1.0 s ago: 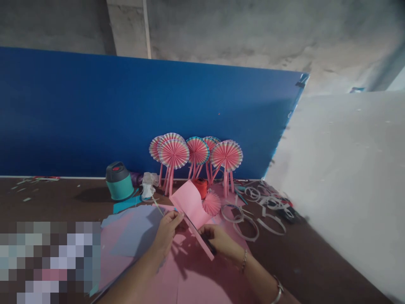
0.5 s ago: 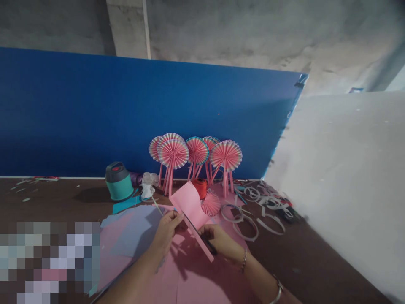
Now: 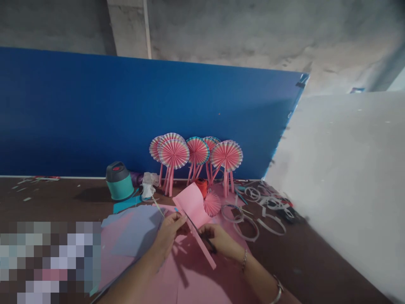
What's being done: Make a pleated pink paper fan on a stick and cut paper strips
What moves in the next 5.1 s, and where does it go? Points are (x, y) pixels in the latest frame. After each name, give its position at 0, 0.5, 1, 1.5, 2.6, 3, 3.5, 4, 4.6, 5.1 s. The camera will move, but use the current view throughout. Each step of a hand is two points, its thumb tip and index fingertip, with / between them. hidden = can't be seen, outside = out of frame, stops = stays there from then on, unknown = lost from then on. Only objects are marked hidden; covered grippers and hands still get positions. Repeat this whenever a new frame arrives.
black-handled scissors: (202, 236) (201, 237) (201, 237) (201, 237) (200, 237) (200, 237) (198, 236) (198, 236) (197, 234) (193, 241)
narrow pink paper strip: (199, 241) (199, 242) (199, 242) (200, 245) (202, 257) (202, 250) (203, 256) (201, 259) (201, 259) (175, 248)
left hand: (189, 216)/(184, 225) (184, 212)/(181, 221) (184, 212)/(181, 221) (188, 216)/(183, 225) (192, 220)/(187, 227) (185, 213)/(180, 222) (187, 216)/(181, 224) (191, 219)/(183, 226) (191, 220)/(183, 227) (179, 216)/(172, 222)
right hand: (201, 245)/(198, 239) (200, 245)/(198, 240) (194, 249)/(197, 241) (199, 246)/(197, 240) (196, 245)/(197, 239) (198, 247)/(198, 241) (195, 248)/(197, 241) (193, 245)/(195, 238) (192, 241)/(196, 239) (196, 244)/(196, 240)

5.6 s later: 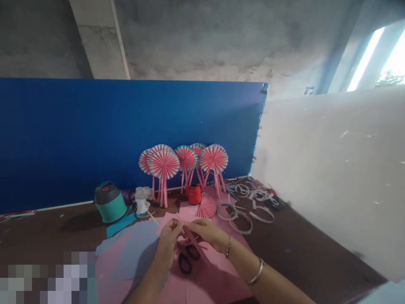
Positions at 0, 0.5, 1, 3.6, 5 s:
pleated pink paper fan with stick: (206, 207) (204, 207) (213, 203) (198, 230) (195, 222)
left hand: (186, 223)/(180, 231) (186, 224)/(184, 220) (182, 223)/(176, 211) unknown
right hand: (183, 229)/(186, 239) (206, 212)/(207, 211) (218, 211)/(221, 215) (203, 232)/(203, 234) (194, 224)/(201, 230)

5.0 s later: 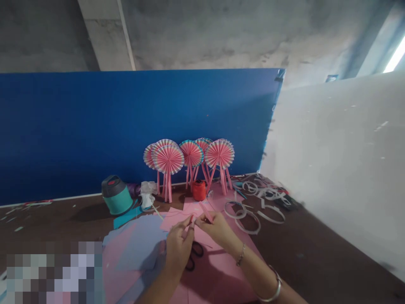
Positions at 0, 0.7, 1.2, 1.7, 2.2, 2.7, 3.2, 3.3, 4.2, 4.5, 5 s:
left hand: (190, 225)/(194, 216) (193, 226)/(197, 218) (192, 228)/(197, 219) (193, 228)/(198, 220) (193, 226)/(197, 219) (192, 228)/(198, 220) (196, 228)/(200, 224) (196, 227)/(199, 224) (194, 231)/(198, 238) (193, 227)/(197, 225) (193, 229)/(196, 228)
right hand: (197, 222)/(204, 228) (199, 221)/(206, 229) (200, 222)/(206, 230) (203, 224)/(207, 231) (202, 224)/(206, 230) (201, 223)/(208, 231) (204, 227)/(207, 231) (203, 227)/(207, 231) (204, 229)/(205, 233) (202, 225)/(205, 231) (201, 224)/(204, 233)

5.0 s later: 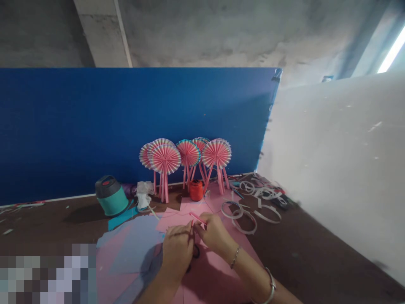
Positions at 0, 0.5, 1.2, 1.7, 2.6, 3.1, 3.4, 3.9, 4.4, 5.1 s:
pleated pink paper fan with stick: (196, 220) (198, 219) (195, 220) (196, 220) (196, 220) (196, 220) (196, 219) (189, 217) (179, 211) (178, 214)
white tape backing strip: hidden hidden hidden hidden hidden hidden hidden (197, 220) (197, 207) (196, 223)
left hand: (189, 230)/(192, 228) (193, 228)/(195, 227) (189, 227)/(192, 225) (189, 226)/(192, 225) (189, 226)/(193, 227) (191, 226)/(194, 228) (191, 226)/(194, 225) (183, 221)/(189, 226) (168, 215)/(168, 210) (171, 217)/(171, 210)
right hand: (198, 224)/(200, 233) (199, 228)/(201, 233) (196, 224)/(198, 232) (197, 225)/(198, 230) (196, 224)/(198, 231) (196, 224)/(200, 231) (196, 223)/(200, 230) (202, 217)/(203, 222) (210, 205)/(212, 201) (209, 209)/(205, 210)

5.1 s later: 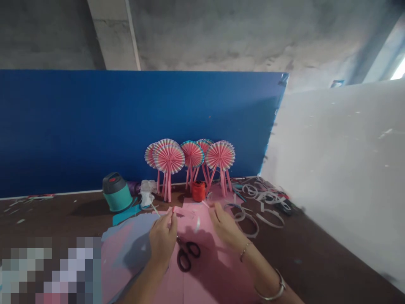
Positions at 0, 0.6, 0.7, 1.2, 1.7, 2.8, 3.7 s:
pleated pink paper fan with stick: (180, 213) (182, 216) (185, 217) (189, 217) (191, 218) stops
white tape backing strip: (198, 223) (190, 244) (188, 248) (178, 274) stops
left hand: (174, 215)/(174, 209) (177, 217)/(178, 209) (178, 218)/(180, 210) (184, 220)/(187, 213) (186, 221)/(189, 214) (193, 223)/(194, 216) (189, 219)/(193, 218)
right hand: (211, 209)/(207, 211) (197, 221)/(194, 224) (194, 223)/(194, 228) (197, 219)/(199, 224) (199, 220)/(200, 224) (192, 220)/(202, 225) (197, 222)/(199, 226)

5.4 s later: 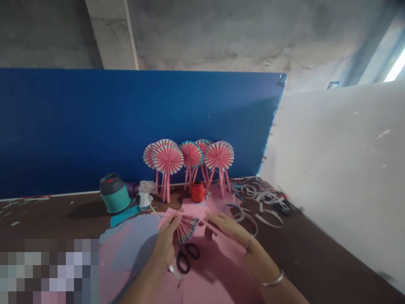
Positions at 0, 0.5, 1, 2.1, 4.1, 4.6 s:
pleated pink paper fan with stick: (187, 227) (188, 230) (196, 233) (186, 225) (177, 219) hidden
left hand: (183, 215)/(183, 210) (185, 220)/(191, 221) (194, 229)/(198, 231) (188, 235)/(190, 231) (173, 222)/(167, 208) unknown
right hand: (205, 217)/(207, 227) (196, 228)/(192, 217) (197, 218)/(200, 225) (207, 211)/(206, 222) (223, 210)/(216, 206) (205, 228)/(207, 221)

